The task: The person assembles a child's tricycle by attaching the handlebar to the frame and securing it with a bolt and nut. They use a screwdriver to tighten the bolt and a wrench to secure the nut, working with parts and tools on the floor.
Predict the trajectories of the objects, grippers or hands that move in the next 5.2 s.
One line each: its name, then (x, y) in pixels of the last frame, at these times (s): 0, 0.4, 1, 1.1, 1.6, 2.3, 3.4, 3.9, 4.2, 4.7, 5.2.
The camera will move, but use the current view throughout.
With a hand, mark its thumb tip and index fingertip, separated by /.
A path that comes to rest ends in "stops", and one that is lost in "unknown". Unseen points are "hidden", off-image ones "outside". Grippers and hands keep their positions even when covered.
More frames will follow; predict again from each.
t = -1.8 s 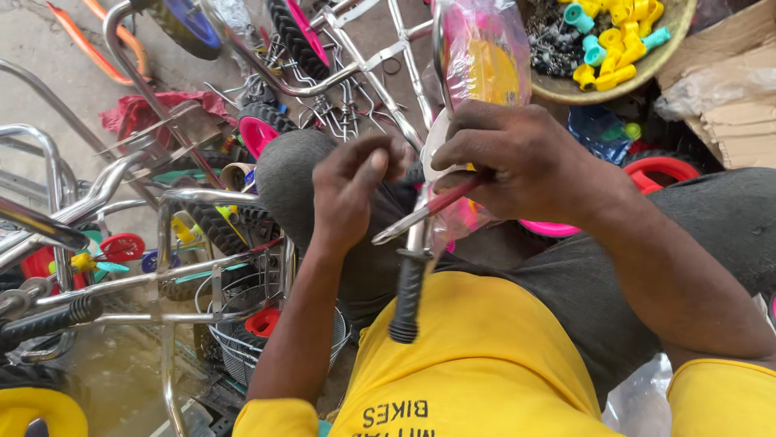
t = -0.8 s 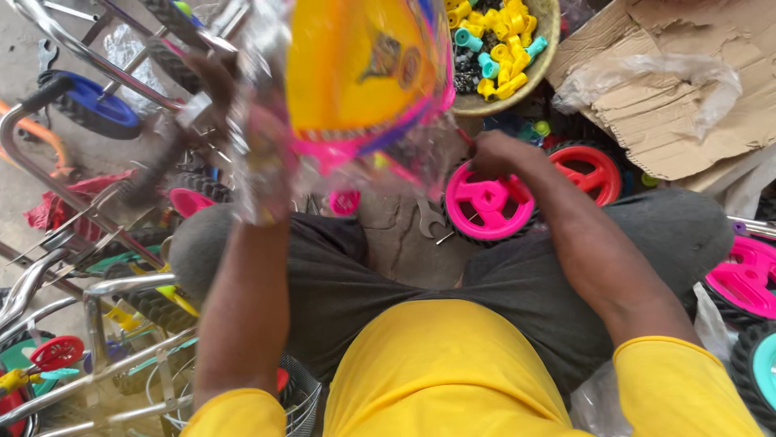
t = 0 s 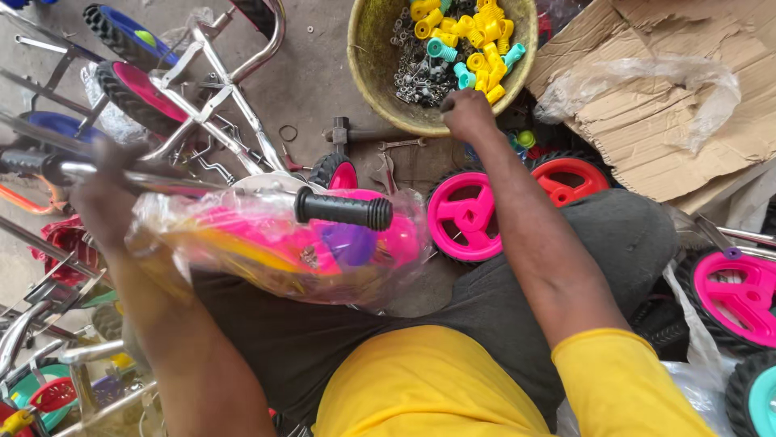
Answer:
chrome tricycle with plastic-wrapped pink and yellow fairing: (269, 192) (281, 180) (271, 171) (274, 167) (285, 168) (290, 158) (283, 151) (278, 142) (277, 132) (269, 123) (258, 134)
red-handled screwdriver: (416, 179) (398, 194) stops
left hand: (101, 138)/(139, 140) (140, 149)/(164, 151) (147, 156)/(168, 151) (158, 154)/(172, 149) (144, 160)/(163, 157) (150, 152)/(169, 152) (154, 139)/(171, 139) (154, 137)/(166, 138) (161, 132)/(173, 134) (162, 128)/(170, 128) (180, 144)/(174, 135)
right hand: (443, 116)/(441, 111) (416, 101)/(407, 90) (423, 87)/(430, 84) (424, 94)/(430, 86) (437, 93)/(430, 88) (434, 89)/(436, 81) (430, 105)/(424, 101) (440, 64)/(441, 61) (427, 67)/(426, 57) (427, 55)/(425, 57) (436, 20)/(439, 7)

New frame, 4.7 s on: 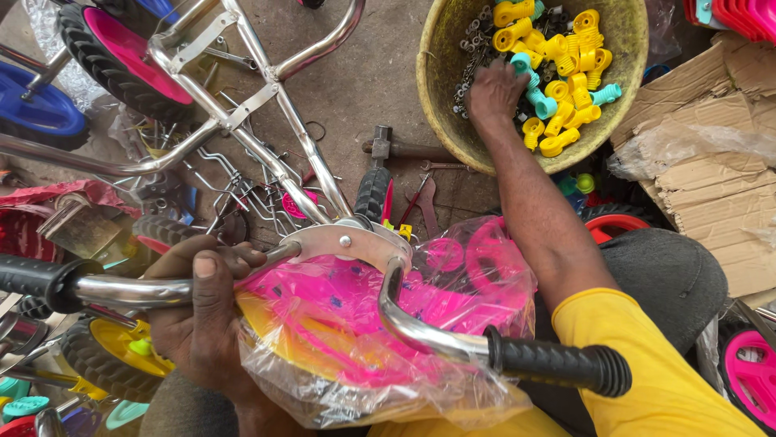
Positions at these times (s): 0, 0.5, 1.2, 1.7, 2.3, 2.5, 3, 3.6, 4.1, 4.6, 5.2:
chrome tricycle with plastic-wrapped pink and yellow fairing: (344, 243) (342, 254) (330, 362) (329, 406) (263, 385) (276, 360) (284, 432) outside outside (386, 402) (367, 338)
long steel bolt: hidden hidden hidden outside outside outside outside hidden hidden outside (471, 356)
left hand: (201, 262)/(208, 247) (230, 293)/(218, 268) (340, 338)/(332, 312) (349, 364)/(332, 344) (343, 349)/(345, 340) (342, 336)/(350, 327) outside/(154, 429) outside outside outside outside
right hand: (486, 83)/(482, 84) (517, 58)/(523, 42) outside outside outside outside outside outside outside/(458, 430) outside (752, 418)/(771, 420)

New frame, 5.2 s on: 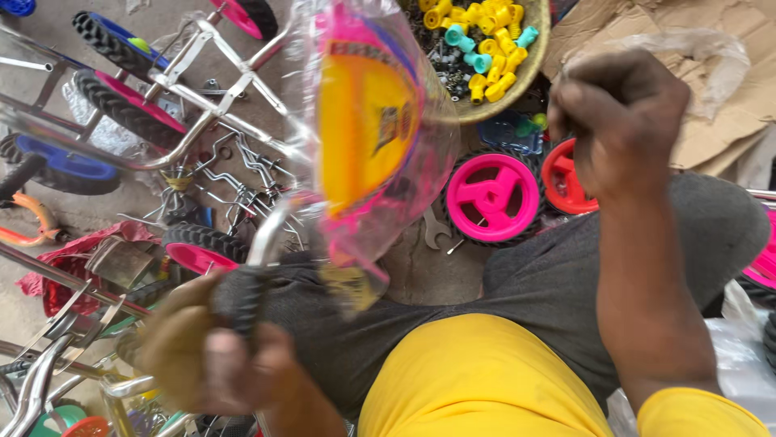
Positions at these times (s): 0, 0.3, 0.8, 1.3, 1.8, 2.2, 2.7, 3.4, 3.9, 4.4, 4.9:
chrome tricycle with plastic-wrapped pink and yellow fairing: (315, 158) (337, 139) (315, 94) stops
long steel bolt: (406, 176) (419, 162) (436, 143) (430, 104) hidden hidden hidden hidden hidden hidden hidden
left hand: (211, 335)/(194, 306) (379, 383)/(351, 345) (451, 141)/(442, 110) (441, 133)/(405, 93) (445, 130)/(414, 92) (444, 124)/(410, 96) (460, 112)/(437, 92) (430, 115)/(411, 105) (435, 108)/(424, 98) (419, 110)/(414, 105) (414, 110)/(405, 102)
right hand: (567, 92)/(578, 88) (550, 64)/(546, 58) (480, 108)/(477, 103) (467, 62)/(466, 56) (441, 99)/(427, 91) (445, 118)/(435, 114) (456, 73)/(452, 72) (458, 68)/(450, 61) (434, 99)/(425, 99) (439, 89)/(437, 84) (472, 95)/(462, 94)

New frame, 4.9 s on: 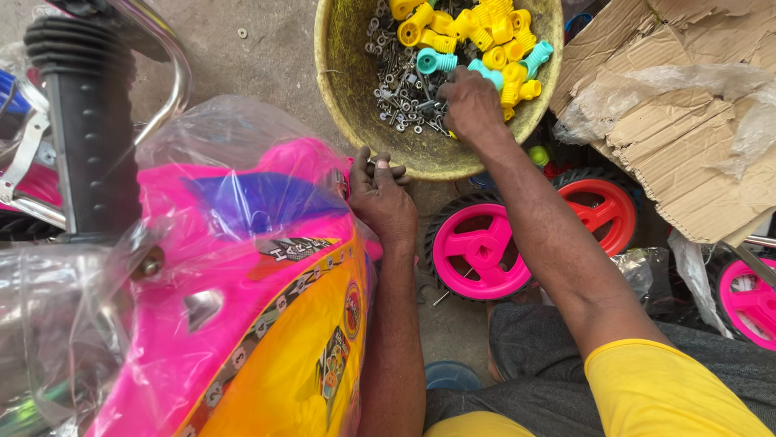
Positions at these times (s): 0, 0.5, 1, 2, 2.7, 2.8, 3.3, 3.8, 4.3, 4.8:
small steel nut: (372, 161) (374, 163) (376, 161) (380, 161) (384, 158) (389, 155) (441, 130) (447, 129) stops
left hand: (381, 158)/(366, 143) (381, 161)/(373, 146) (383, 161)/(374, 146) (387, 163)/(379, 148) (394, 160)/(384, 147) (396, 155)/(389, 144) (437, 136)/(439, 112) (448, 137)/(447, 114) stops
right hand: (456, 100)/(442, 99) (437, 126)/(434, 122) (455, 98)/(445, 96) (458, 124)/(446, 124) (403, 119)/(407, 114) (403, 111)/(407, 109) (464, 119)/(447, 100) (461, 130)/(455, 112) (462, 136)/(456, 120) (462, 137)/(453, 122)

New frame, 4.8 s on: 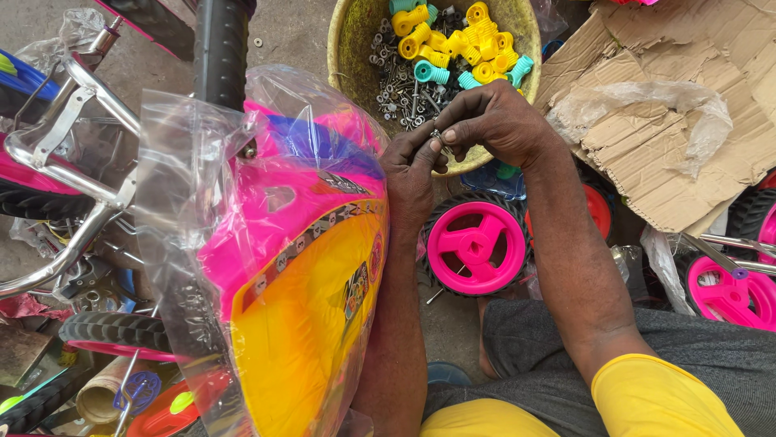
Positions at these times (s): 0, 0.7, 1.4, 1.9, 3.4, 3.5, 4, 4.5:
chrome tricycle with plastic-wrapped pink and yellow fairing: (242, 218) (242, 218) (188, 436) (178, 410) outside outside (33, 436) outside
long steel bolt: (435, 135) (353, 282) outside outside outside outside outside outside
left hand: (437, 140)/(436, 123) (495, 202)/(474, 164) outside outside outside outside outside outside
right hand: (448, 137)/(441, 127) (447, 176)/(435, 136) outside outside outside outside outside outside

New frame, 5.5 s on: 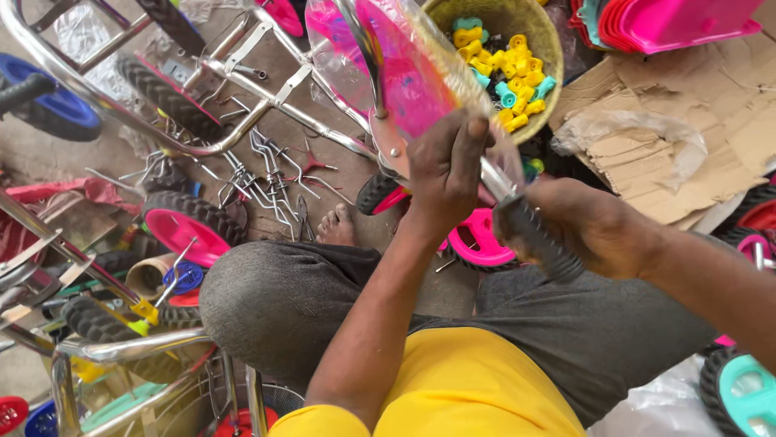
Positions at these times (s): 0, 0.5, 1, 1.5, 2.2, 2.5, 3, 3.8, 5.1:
chrome tricycle with plastic-wrapped pink and yellow fairing: (394, 134) (374, 153) (365, 154) (413, 110) (433, 94) (424, 98) (416, 103) (397, 119) (347, 169)
long steel bolt: hidden hidden hidden (510, 191) (507, 201) (508, 202) (501, 202) (494, 209) (534, 186)
left hand: (475, 124)/(484, 136) (463, 129)/(475, 151) (449, 142)/(462, 162) (442, 161)/(455, 165) (449, 154)/(462, 156) (450, 154)/(465, 155) (443, 149)/(461, 159) (445, 144)/(463, 155) (451, 124)/(466, 143)
right hand: (542, 195)/(510, 226) (490, 274)/(516, 265) (533, 255)/(499, 291) (535, 203)/(531, 191) (525, 200)/(525, 184) (529, 198)/(528, 185) (526, 198)/(527, 184) (520, 211)/(510, 191) (541, 180)/(551, 174)

